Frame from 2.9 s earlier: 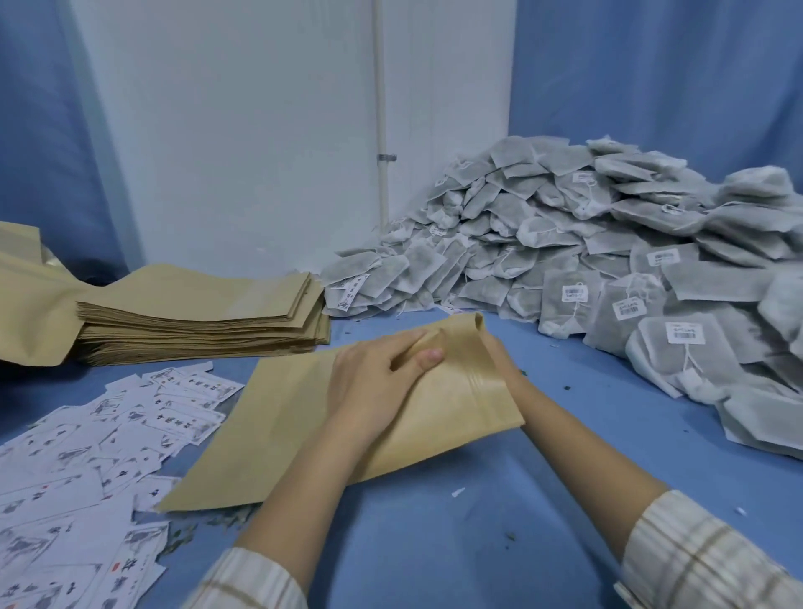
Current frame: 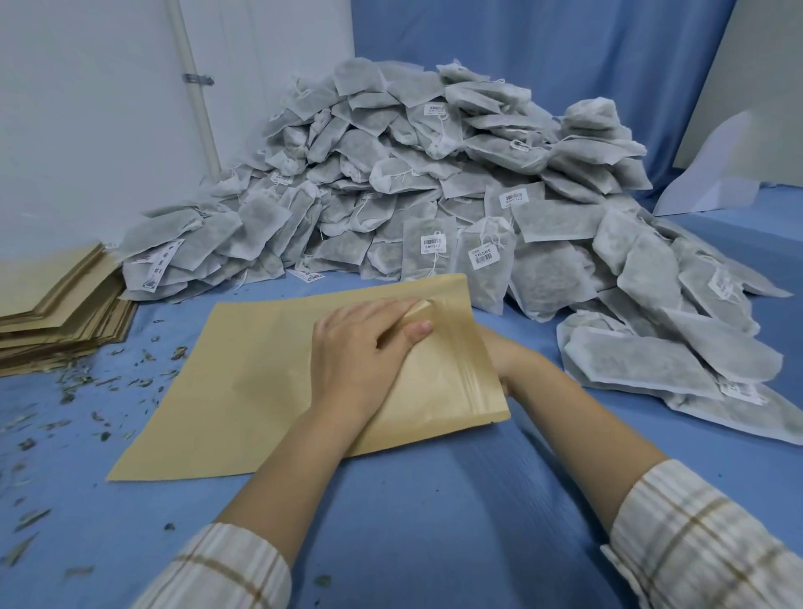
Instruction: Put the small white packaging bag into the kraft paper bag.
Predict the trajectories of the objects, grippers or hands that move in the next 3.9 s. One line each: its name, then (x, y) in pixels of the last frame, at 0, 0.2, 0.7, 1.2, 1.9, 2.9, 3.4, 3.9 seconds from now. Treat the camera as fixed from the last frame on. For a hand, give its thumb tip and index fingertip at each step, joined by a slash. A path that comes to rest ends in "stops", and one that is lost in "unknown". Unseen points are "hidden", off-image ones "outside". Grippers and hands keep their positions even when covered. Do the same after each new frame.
kraft paper bag: (307, 379) (313, 382) (387, 410) (377, 409) (376, 398) (368, 392) (344, 358) (289, 356)
small white sachet: (634, 360) (634, 360) (651, 356) (586, 320) hidden hidden hidden hidden
left hand: (427, 318)/(422, 298) (429, 315)/(422, 300) (514, 333)/(501, 317) (500, 320)/(486, 303) (499, 331)/(494, 316) (484, 319)/(474, 306) (450, 285)/(442, 278) (393, 270)/(391, 265)
right hand: (431, 333)/(416, 340) (464, 331)/(455, 338) (572, 364)/(581, 331) (535, 334)/(549, 308) (516, 352)/(504, 339) (504, 342)/(518, 342) unknown

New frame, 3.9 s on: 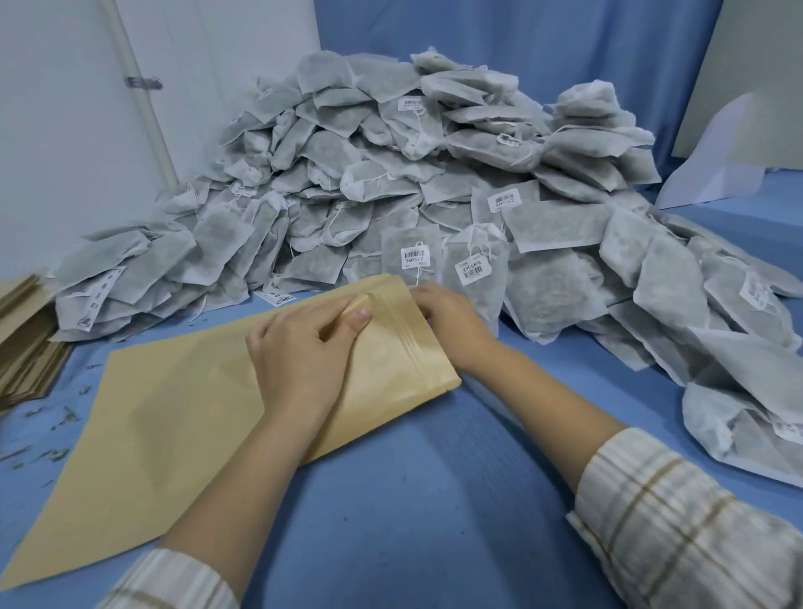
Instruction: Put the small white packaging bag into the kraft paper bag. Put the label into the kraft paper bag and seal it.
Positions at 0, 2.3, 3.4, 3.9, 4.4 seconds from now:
right hand: (398, 310)/(388, 304) outside outside outside outside

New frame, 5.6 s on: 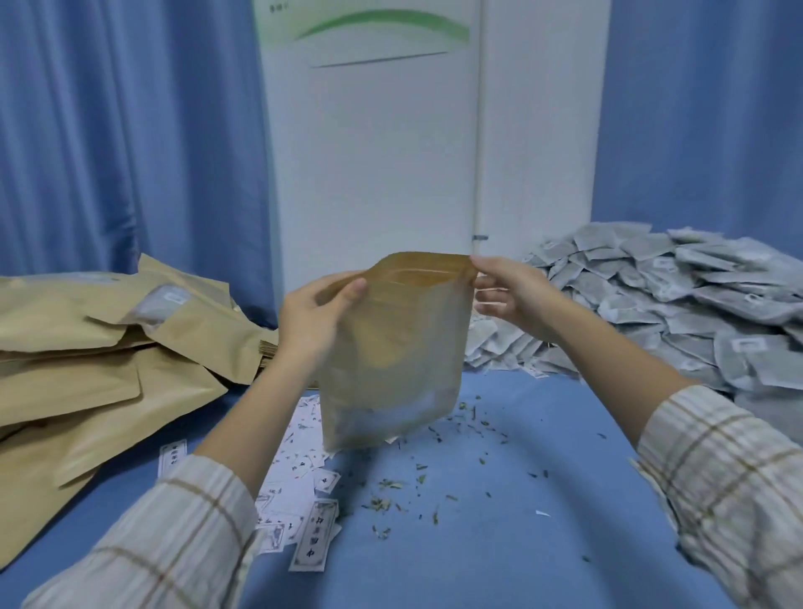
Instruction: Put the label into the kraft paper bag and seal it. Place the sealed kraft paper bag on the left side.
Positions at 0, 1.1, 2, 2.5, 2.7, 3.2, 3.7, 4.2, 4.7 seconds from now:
kraft paper bag: (395, 352) (452, 371) (434, 358) (451, 354) (444, 357) (398, 348) (384, 340) (55, 264) (48, 320)
left hand: (366, 279)/(366, 273) (417, 261)/(406, 274) (379, 261)/(378, 270) (407, 252)/(387, 281) (397, 251)/(376, 278) (508, 324)/(503, 325) (355, 358)/(369, 352) (161, 337)/(216, 327) (285, 364)/(298, 366)
right hand: (466, 262)/(464, 270) (409, 219)/(426, 249) (466, 224)/(487, 257) (414, 233)/(434, 265) (402, 227)/(430, 264) (486, 286)/(468, 315) (465, 362)/(450, 348) (185, 261)/(150, 289) (283, 348)/(280, 355)

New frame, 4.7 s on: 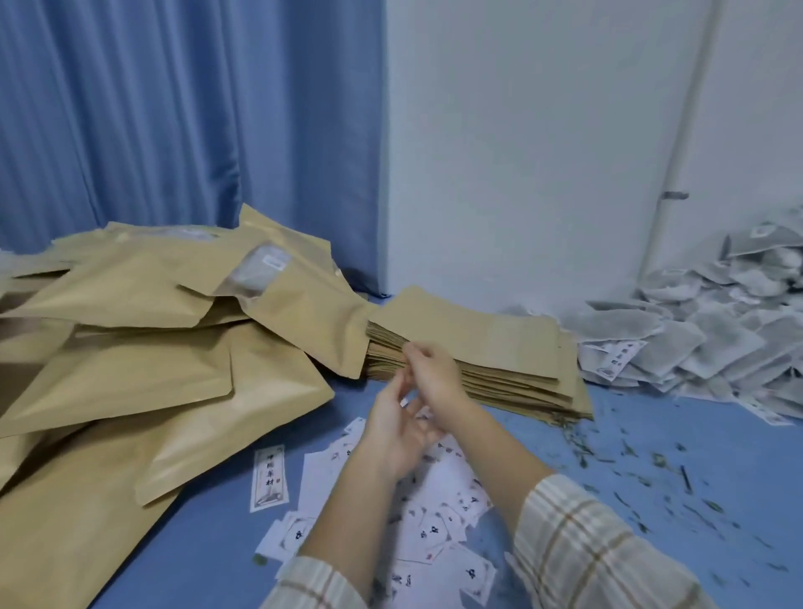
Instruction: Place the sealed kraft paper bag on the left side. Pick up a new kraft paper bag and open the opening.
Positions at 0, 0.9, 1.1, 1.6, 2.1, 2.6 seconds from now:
kraft paper bag: (467, 331) (464, 369) (466, 327) (546, 491) (550, 541) (569, 563)
left hand: (410, 371)/(429, 378) (456, 392)/(453, 380) (441, 371)/(424, 348) (564, 606)/(535, 459) (709, 552)/(652, 493) (685, 503)/(679, 550)
right hand: (405, 345)/(398, 351) (540, 440)/(534, 422) (520, 434)/(513, 385) (676, 485)/(654, 485) (685, 571)/(685, 567) (686, 562)/(682, 560)

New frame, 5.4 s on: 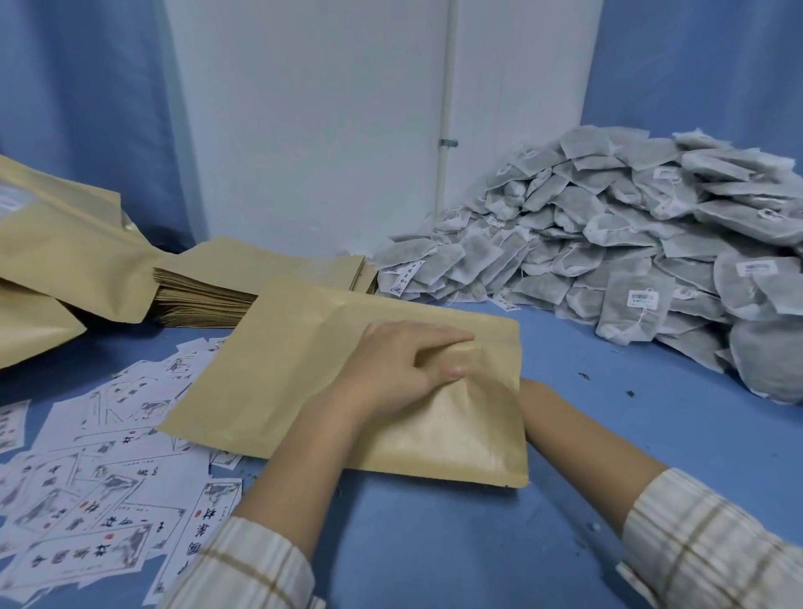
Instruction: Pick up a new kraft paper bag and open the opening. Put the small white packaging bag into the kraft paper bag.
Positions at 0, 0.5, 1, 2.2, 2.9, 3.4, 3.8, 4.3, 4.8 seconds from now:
kraft paper bag: (358, 383) (418, 379) (467, 367) (495, 344) (506, 345) (517, 364) (515, 370) (567, 363) (538, 358)
small white sachet: (636, 306) (636, 306) (636, 306) (630, 329) hidden hidden hidden hidden hidden
small white sachet: (768, 358) (768, 358) (768, 358) (768, 358) (768, 358) outside (723, 337) hidden hidden
left hand: (463, 361)/(474, 328) (514, 326)/(513, 325) (556, 314)/(553, 300) (565, 321)/(579, 297) (576, 317)/(591, 294) (616, 332)/(618, 311) (615, 338)/(613, 316) (655, 350)/(665, 326) (628, 334)/(634, 313)

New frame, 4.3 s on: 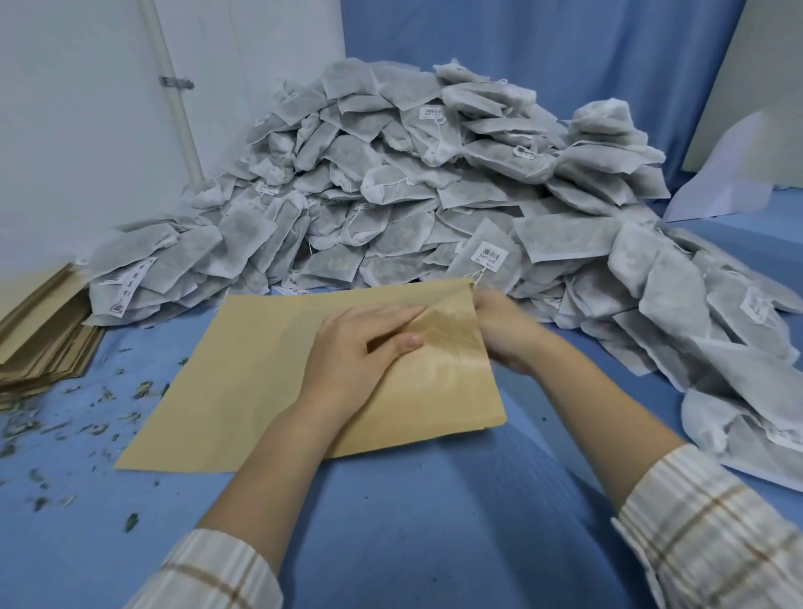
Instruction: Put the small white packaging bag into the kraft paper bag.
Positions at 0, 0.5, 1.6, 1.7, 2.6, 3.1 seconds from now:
kraft paper bag: (320, 377) (285, 379) (234, 406) (225, 408) (220, 399) (259, 387)
small white sachet: (487, 259) (487, 259) (443, 294) (430, 287) (439, 312) hidden
left hand: (419, 333)/(425, 301) (391, 318)/(394, 290) (364, 320)/(359, 297) (354, 319)/(351, 296) (344, 310)/(341, 284) (372, 309)/(372, 283)
right hand: (443, 316)/(433, 331) (429, 321)/(422, 331) (420, 301)/(464, 256) (418, 302)/(448, 255) (451, 331)/(445, 302) (388, 307)/(382, 314)

